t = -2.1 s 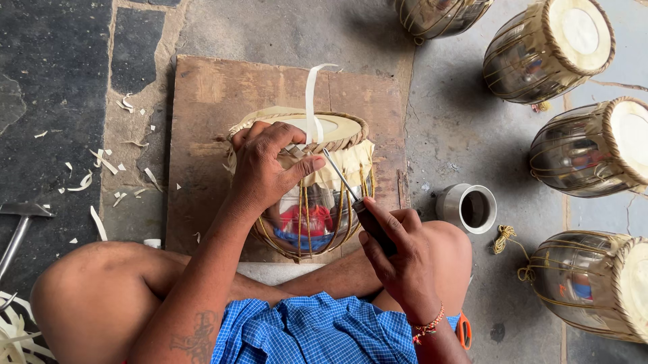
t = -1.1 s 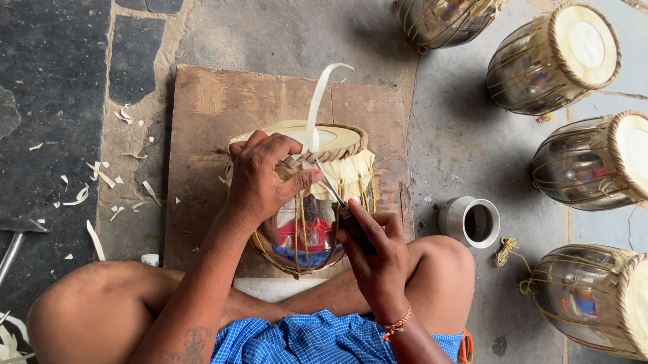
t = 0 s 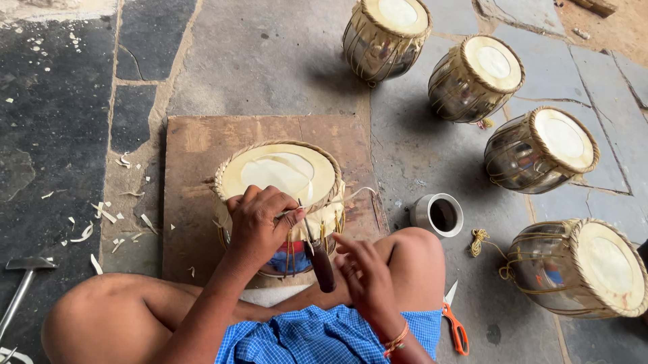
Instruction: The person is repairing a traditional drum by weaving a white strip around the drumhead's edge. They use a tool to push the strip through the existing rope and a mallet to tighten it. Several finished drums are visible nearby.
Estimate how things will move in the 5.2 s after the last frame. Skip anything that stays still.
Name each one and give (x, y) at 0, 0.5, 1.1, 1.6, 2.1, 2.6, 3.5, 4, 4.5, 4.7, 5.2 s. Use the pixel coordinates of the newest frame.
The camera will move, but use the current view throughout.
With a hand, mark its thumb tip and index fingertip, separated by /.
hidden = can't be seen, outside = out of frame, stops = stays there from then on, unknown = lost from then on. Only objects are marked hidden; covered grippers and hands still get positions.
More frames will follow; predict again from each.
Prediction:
metal drum with cream head and braided rim: (280, 207) (299, 237) (299, 242) (302, 237) (299, 239) (300, 237) (297, 238) (304, 234) (303, 233) (299, 226) (294, 221)
awl with dark wooden handle: (317, 255) (317, 255) (317, 255) (317, 255) (317, 255) (317, 255) (317, 255) (317, 255) (317, 255) (320, 289) (329, 249)
thin white hide strip: (334, 200) (350, 279) (329, 292) (318, 282) (306, 276) (301, 274) (308, 280) (317, 275) (317, 271) (314, 245) (298, 196)
left hand: (305, 214)/(294, 212) (314, 280)/(314, 272) (315, 282)/(310, 275) (331, 301)/(323, 279) (322, 289)/(314, 285) (316, 288)/(308, 284) (322, 292)/(317, 283) (327, 290)/(317, 289) (329, 286)/(319, 280) (320, 252)/(311, 243) (312, 203)/(306, 188)
right hand: (340, 262)/(339, 238) (332, 277)/(316, 300) (346, 321)/(333, 308) (336, 304)/(326, 279) (344, 300)/(345, 270) (341, 301)/(337, 281) (331, 290)/(328, 273) (334, 286)/(340, 280) (341, 288)/(352, 285) (313, 305)/(327, 277) (324, 271)/(338, 235)

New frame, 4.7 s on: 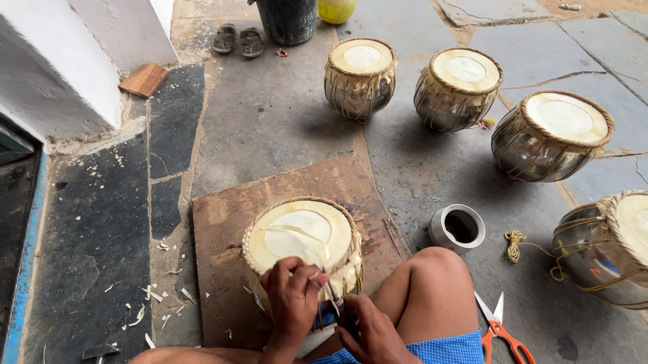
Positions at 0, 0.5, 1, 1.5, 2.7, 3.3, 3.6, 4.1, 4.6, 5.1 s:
metal drum with cream head and braided rim: (302, 258) (298, 254) (287, 236) (294, 251) (279, 246) (277, 251) (274, 246) (273, 251) (279, 253) (282, 253)
awl with dark wooden handle: (341, 311) (333, 271) (347, 349) (346, 351) (352, 351) (337, 273) (330, 273) (327, 274) (323, 271) (316, 270)
thin white hide strip: (320, 271) (296, 231) (287, 205) (318, 261) (319, 282) (308, 264) (310, 264) (309, 261) (277, 217) (281, 225)
left hand: (327, 277)/(317, 270) (310, 233)/(301, 221) (293, 208)/(289, 201) (318, 263)/(305, 235) (297, 241)/(290, 241) (291, 238)/(282, 235) (307, 246)/(281, 229) (307, 245)/(278, 236) (303, 240)/(275, 237) (299, 242)/(279, 241)
right hand: (339, 329)/(346, 298) (336, 293)/(340, 256) (361, 359)/(352, 342) (330, 274)/(335, 266) (364, 351)/(357, 331) (352, 294)/(347, 267) (346, 300)/(342, 263) (337, 296)/(335, 263) (332, 286)/(326, 261) (324, 284)/(314, 263)

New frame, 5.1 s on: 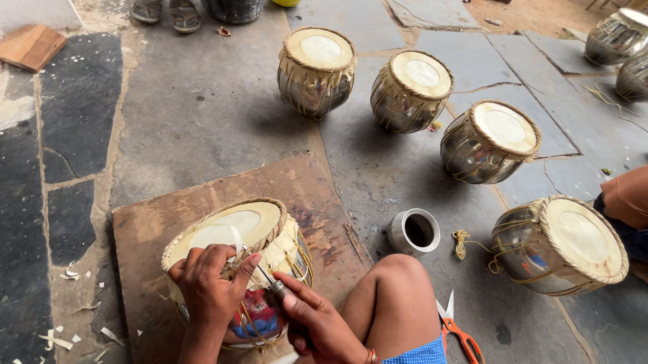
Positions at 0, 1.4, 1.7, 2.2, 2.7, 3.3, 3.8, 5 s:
metal drum with cream head and braided rim: (239, 271) (262, 293) (259, 292) (268, 281) (269, 278) (264, 275) (256, 250) (248, 270)
awl with dark wooden handle: (279, 289) (316, 350) (316, 350) (316, 350) (316, 350) (316, 350) (295, 265) outside
thin white hide strip: (237, 240) (307, 306) (274, 294) (285, 297) (284, 291) (278, 282) (305, 247) (272, 272)
left hand: (259, 257)/(235, 258) (287, 305)/(278, 303) (295, 320)/(288, 306) (307, 312)/(304, 307) (306, 309)/(300, 307) (303, 294)/(294, 290) (272, 228)/(261, 217) (274, 278)/(262, 254)
right hand: (287, 303)/(275, 279) (342, 326)/(333, 322) (299, 310)/(297, 305) (321, 304)/(327, 278) (316, 308)/(312, 295) (320, 314)/(331, 305) (290, 294)/(294, 268) (283, 293)/(298, 290)

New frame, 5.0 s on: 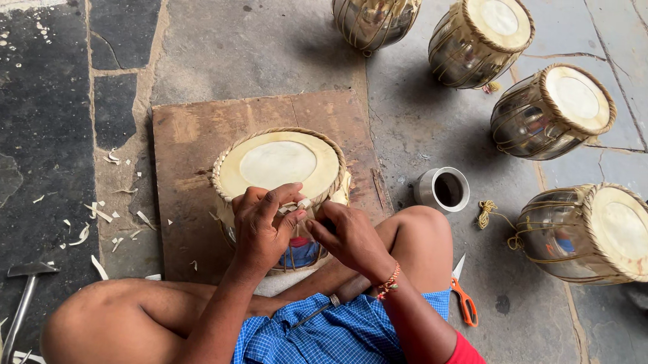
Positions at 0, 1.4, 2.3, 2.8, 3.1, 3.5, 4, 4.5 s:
metal drum with cream head and braided rim: (281, 197) (283, 184) (281, 197) (280, 191) (282, 194) (273, 190) (290, 196) (290, 196)
awl with dark wooden handle: (334, 300) (389, 265) (484, 166) (326, 190) (277, 196) (261, 206) (289, 210) (310, 210)
thin white hide strip: (302, 204) (346, 254) (304, 320) (304, 320) (304, 320) (304, 320) (304, 320) (296, 280)
left hand: (305, 211)/(298, 184) (307, 238)/(307, 224) (293, 235)/(290, 218) (288, 232)/(288, 213) (285, 233)/(285, 209) (267, 230)/(266, 214) (265, 243)/(260, 229) (288, 272)/(281, 282)
right hand: (311, 226)/(325, 227) (411, 279)/(404, 253) (493, 162)/(519, 143) (363, 160)/(360, 150) (343, 172)/(320, 185) (264, 169)/(260, 193) (298, 196)/(311, 161) (300, 298)/(305, 291)

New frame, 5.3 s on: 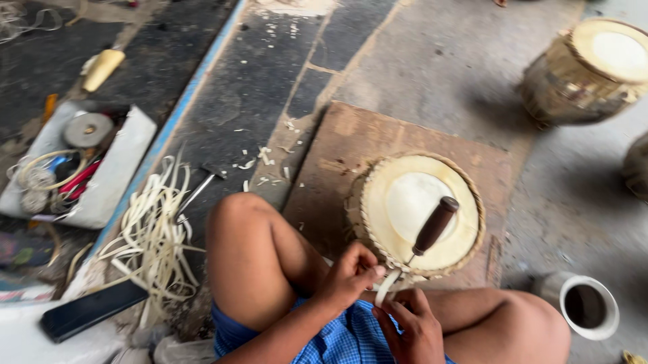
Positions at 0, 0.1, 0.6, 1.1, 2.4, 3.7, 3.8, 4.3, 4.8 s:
awl with dark wooden handle: (430, 234) (430, 234) (430, 234) (430, 234) (430, 234) (429, 230) (428, 223) (464, 271) (476, 247)
thin white hide strip: (385, 288) (386, 286) (380, 294) (382, 293) (384, 285) (403, 283) stops
left hand: (387, 273)/(383, 267) (390, 279)/(383, 280) (376, 282)/(383, 281) (384, 310)/(386, 300) (372, 281)/(370, 280) (396, 286)/(417, 275) (398, 283)/(415, 271) (396, 276)/(410, 265) (387, 256)/(413, 245)
right hand: (376, 315)/(381, 304) (375, 312)/(377, 300) (377, 317)/(384, 314) (383, 308)/(391, 301) (399, 307)/(402, 295) (423, 238)/(465, 219) (421, 219)/(460, 201) (489, 300)/(466, 243) outside/(427, 356)

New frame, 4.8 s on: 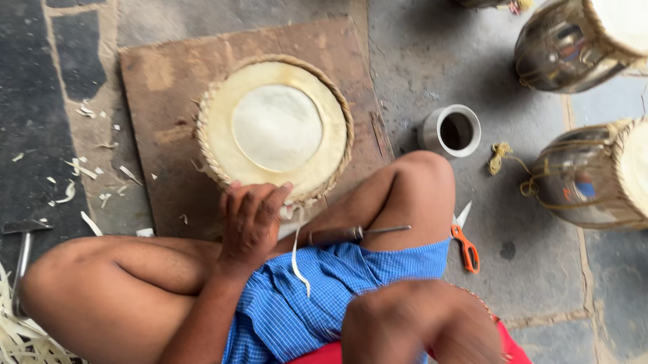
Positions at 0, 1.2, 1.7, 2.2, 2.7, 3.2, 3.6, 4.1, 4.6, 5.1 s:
metal drum with cream head and braided rim: (274, 133) (278, 124) (268, 117) (269, 129) (277, 125) (279, 124) (277, 119) (255, 101) (250, 88) (271, 114)
awl with dark wooden handle: (354, 234) (354, 234) (354, 234) (367, 164) (490, 106) (514, 89) (356, 103) (242, 97) (208, 20) (237, 115)
thin white hide strip: (294, 214) (311, 186) (318, 151) (302, 151) (302, 151) (302, 151) (302, 151) (302, 151) (302, 151) hidden
left hand: (274, 202)/(288, 181) (285, 199)/(282, 192) (291, 195)/(283, 185) (282, 190)/(270, 177) (290, 203)/(284, 186) (293, 211)/(283, 194) (296, 206)/(284, 194) (264, 140)/(260, 128) (229, 96)/(241, 102) (255, 144)/(256, 143)
right hand: (353, 335)/(328, 315) (296, 206)/(296, 179) (371, 103)/(357, 116) (342, 169)/(340, 154) (486, 110)/(507, 96) (532, 99)/(561, 77) (436, 65)/(430, 44) (272, 43)/(256, 64) outside (244, 53)/(242, 90)

